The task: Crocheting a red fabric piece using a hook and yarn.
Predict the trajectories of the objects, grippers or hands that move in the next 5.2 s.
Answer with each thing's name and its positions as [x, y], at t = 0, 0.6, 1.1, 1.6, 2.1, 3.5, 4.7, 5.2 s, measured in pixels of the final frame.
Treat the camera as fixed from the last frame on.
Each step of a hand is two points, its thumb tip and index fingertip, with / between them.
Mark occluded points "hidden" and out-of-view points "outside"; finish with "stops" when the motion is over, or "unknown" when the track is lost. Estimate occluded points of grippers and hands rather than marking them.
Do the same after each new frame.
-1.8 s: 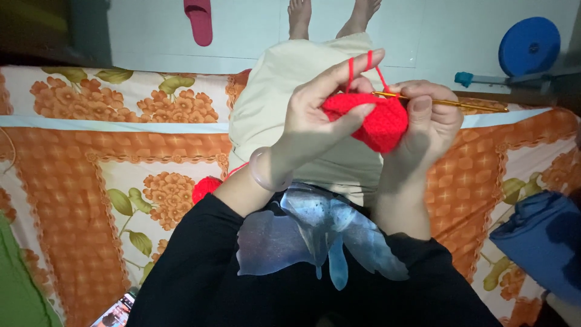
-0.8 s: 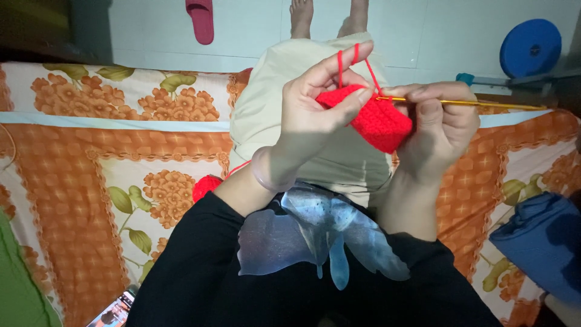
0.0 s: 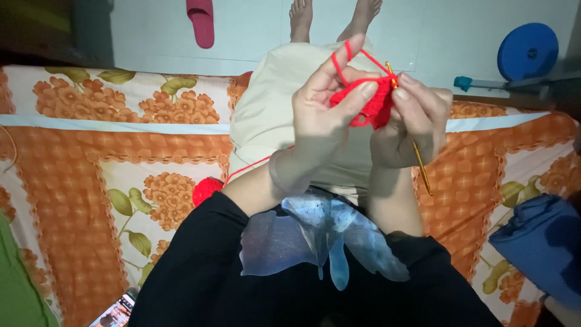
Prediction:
red crocheted piece: [370, 104] [366, 114] [368, 119] [375, 123] [384, 120] [349, 134] [373, 129] [372, 127]
gold crochet hook: [409, 131] [435, 134] [445, 120] [429, 108] [420, 96] [441, 124] [437, 96] [458, 98]
left hand: [372, 87]/[359, 40] [364, 88]/[362, 47] [364, 86]/[366, 57] [373, 102]/[380, 72] [381, 100]/[390, 96] [363, 111]/[381, 86] [368, 102]/[374, 71] [365, 100]/[371, 75]
right hand: [399, 110]/[398, 96] [415, 118]/[406, 114] [426, 115]/[414, 109] [419, 104]/[406, 98] [423, 95]/[408, 86] [427, 124]/[408, 117] [427, 91]/[408, 94] [429, 97]/[415, 98]

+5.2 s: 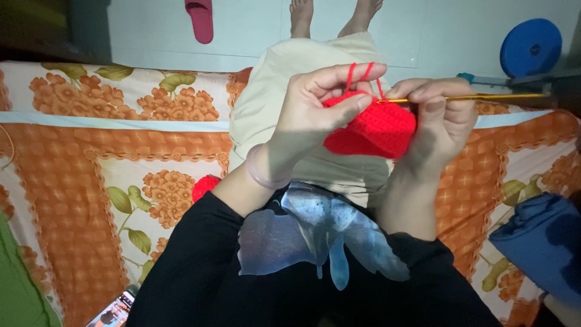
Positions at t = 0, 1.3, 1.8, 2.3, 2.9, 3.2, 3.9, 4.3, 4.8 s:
red crocheted piece: [374, 126] [364, 168] [362, 174] [382, 187] [371, 184] [361, 183] [362, 181] [357, 176] [363, 173]
gold crochet hook: [463, 97] [445, 179] [420, 153] [442, 181] [434, 149] [420, 163] [411, 156] [404, 151] [405, 155]
left hand: [366, 98]/[373, 73] [369, 145]/[368, 119] [372, 158]/[382, 145] [390, 168]/[403, 161] [350, 171]/[362, 133] [362, 168]/[355, 120] [363, 169]/[354, 136] [360, 166]/[347, 135] [357, 165]/[362, 158]
right hand: [433, 96]/[418, 96] [429, 174]/[408, 158] [413, 153]/[396, 144] [420, 168]/[409, 161] [425, 148]/[408, 144] [409, 157]/[391, 148] [411, 153]/[392, 141] [408, 151]/[391, 137] [396, 147]/[385, 133]

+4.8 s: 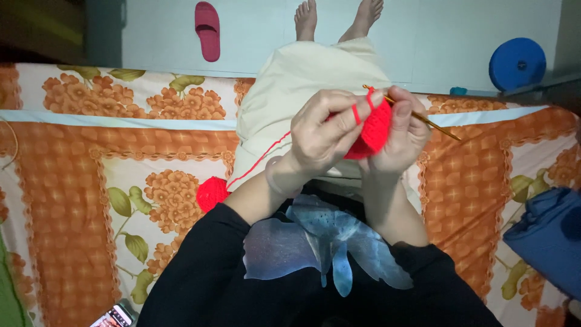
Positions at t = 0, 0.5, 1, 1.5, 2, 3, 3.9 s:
red crocheted piece: [373, 129] [361, 130] [350, 137] [347, 141] [356, 137] [343, 139] [358, 134]
gold crochet hook: [412, 113] [407, 116] [432, 128] [436, 129] [426, 138] [429, 152] [409, 117]
left hand: [368, 116]/[373, 101] [363, 112]/[353, 72] [361, 115]/[361, 73] [355, 123]/[376, 87] [371, 120]/[366, 75] [357, 122]/[370, 88] [373, 118]/[372, 85]
right hand: [404, 104]/[392, 95] [407, 113]/[392, 101] [416, 124]/[397, 119] [423, 127]/[401, 122] [403, 125]/[400, 121] [410, 144]/[396, 135] [394, 112]/[384, 107]

